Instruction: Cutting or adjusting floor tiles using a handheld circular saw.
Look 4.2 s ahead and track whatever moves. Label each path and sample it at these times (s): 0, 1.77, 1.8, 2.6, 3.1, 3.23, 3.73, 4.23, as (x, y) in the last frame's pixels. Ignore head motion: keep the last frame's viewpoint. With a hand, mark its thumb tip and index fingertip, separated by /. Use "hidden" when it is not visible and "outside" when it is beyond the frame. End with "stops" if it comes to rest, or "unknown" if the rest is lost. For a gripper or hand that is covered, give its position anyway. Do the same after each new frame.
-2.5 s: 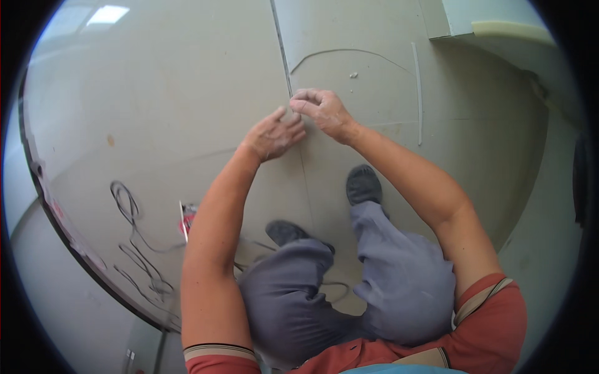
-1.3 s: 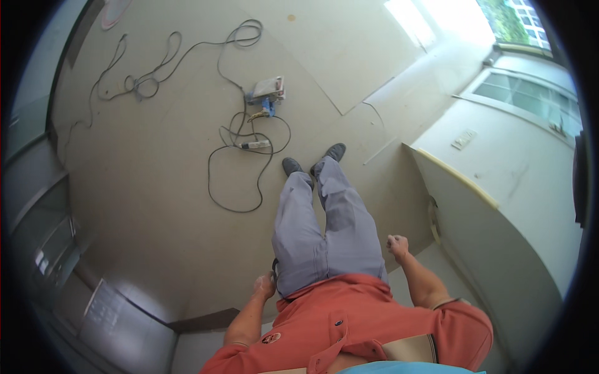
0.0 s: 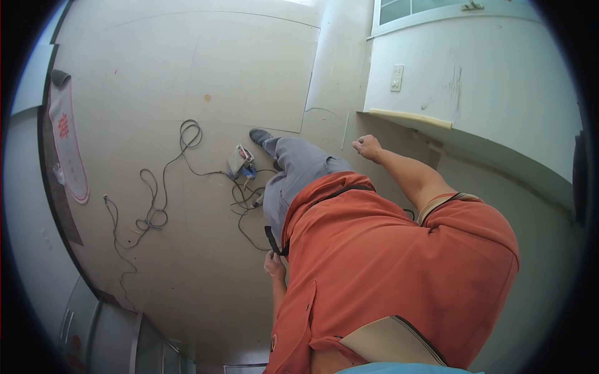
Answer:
blue and grey circular saw: (241, 163) (239, 164) (239, 165) (222, 128) (292, 7) (297, 8) (311, 12) (323, 16)
saw's grey power cord with plug: (244, 233) (244, 233) (244, 233) (225, 214) (246, 154) (228, 138) (231, 33) (253, 27)
left hand: (276, 252)/(273, 250) (255, 175)/(246, 181) (255, 175)/(247, 181) (250, 165)/(254, 165) (165, 189)/(167, 193) (125, 139)/(128, 146) (197, 10)/(190, 17) outside
right hand: (351, 144)/(355, 146) (268, 160)/(269, 164) (268, 162)/(269, 166) (245, 115)/(242, 121) (314, 7)/(309, 10) (319, 9)/(316, 10) (336, 29)/(331, 28) (339, 40)/(334, 40)

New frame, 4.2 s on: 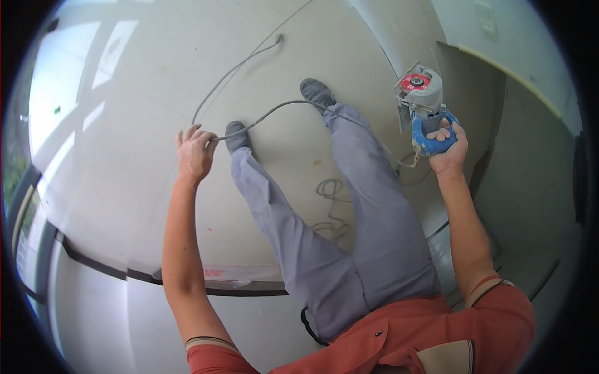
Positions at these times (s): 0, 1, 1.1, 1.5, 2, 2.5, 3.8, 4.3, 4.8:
blue and grey circular saw: (424, 108) (385, 182) (384, 185) (374, 189) (378, 187) (375, 177) (391, 176) (377, 136) (332, 40)
saw's grey power cord with plug: (273, 110) (307, 86) (326, 87) (412, 123) (397, 124) (383, 113) (390, 69) stops
left hand: (215, 141)/(214, 139) outside outside (420, 61)/(418, 55) (411, 78)/(407, 70) (405, 70)/(403, 62) outside/(170, 6) (287, 231)/(281, 209) (252, 266)/(237, 225)
right hand: (453, 122)/(445, 120) (397, 203)/(392, 196) (395, 207)/(391, 201) (380, 214)/(379, 207) (384, 212)/(383, 201) (380, 205)/(382, 196) (398, 199)/(392, 192) (401, 166)/(391, 157) (384, 78)/(363, 71)

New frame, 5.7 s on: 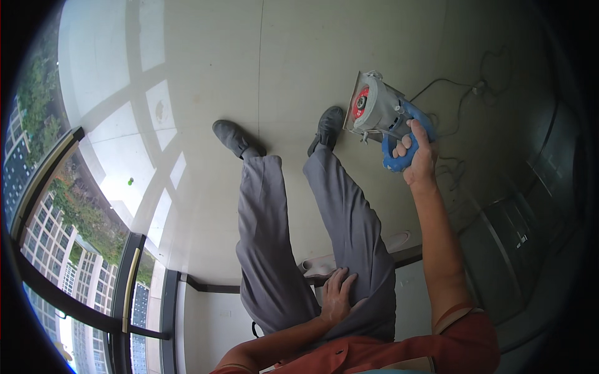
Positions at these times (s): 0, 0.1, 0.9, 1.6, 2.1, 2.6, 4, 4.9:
blue and grey circular saw: (386, 114) (371, 101) (333, 18) outside outside outside outside outside
left hand: (365, 298)/(353, 275) (351, 294)/(339, 269) (228, 81)/(219, 49) (228, 44)/(223, 6) (224, 49)/(223, 9) unknown
right hand: (415, 118)/(407, 122) (401, 101)/(397, 109) (348, 13)/(352, 19) outside outside outside outside outside

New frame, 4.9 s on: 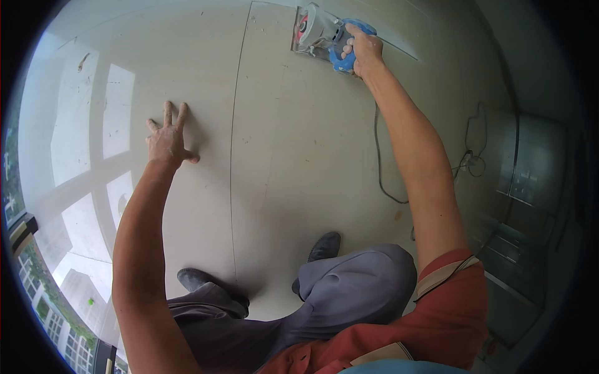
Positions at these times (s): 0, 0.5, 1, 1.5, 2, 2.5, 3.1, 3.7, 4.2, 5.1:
blue and grey circular saw: (328, 37) (326, 40) (326, 48) (323, 50) (322, 54) (318, 61) (317, 68) stops
right hand: (345, 25)/(349, 34) (343, 30)/(347, 40) (345, 41)/(346, 48) (344, 41)/(345, 50) (346, 47)/(347, 53) (345, 54)/(347, 60) (343, 59)/(345, 67) (342, 62)/(344, 67) (341, 62)/(344, 68) (342, 63)/(343, 73)

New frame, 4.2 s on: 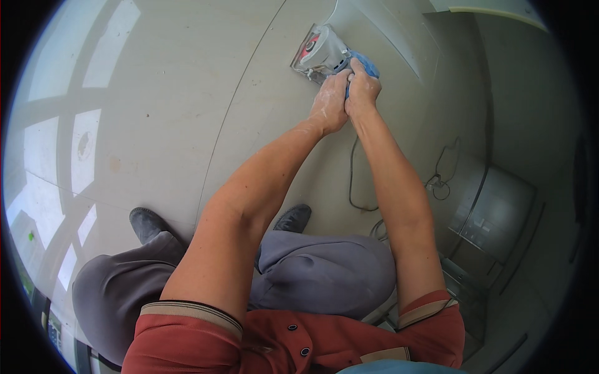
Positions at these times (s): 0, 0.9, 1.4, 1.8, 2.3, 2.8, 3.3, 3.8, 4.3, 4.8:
right hand: (352, 60)/(353, 66) (352, 61)/(350, 70) (351, 63)/(350, 68) (351, 61)/(351, 68) (350, 63)/(351, 69) (351, 64)/(349, 71) (350, 68)/(346, 74) (348, 67)/(342, 73) (350, 64)/(344, 71) (351, 64)/(349, 72)

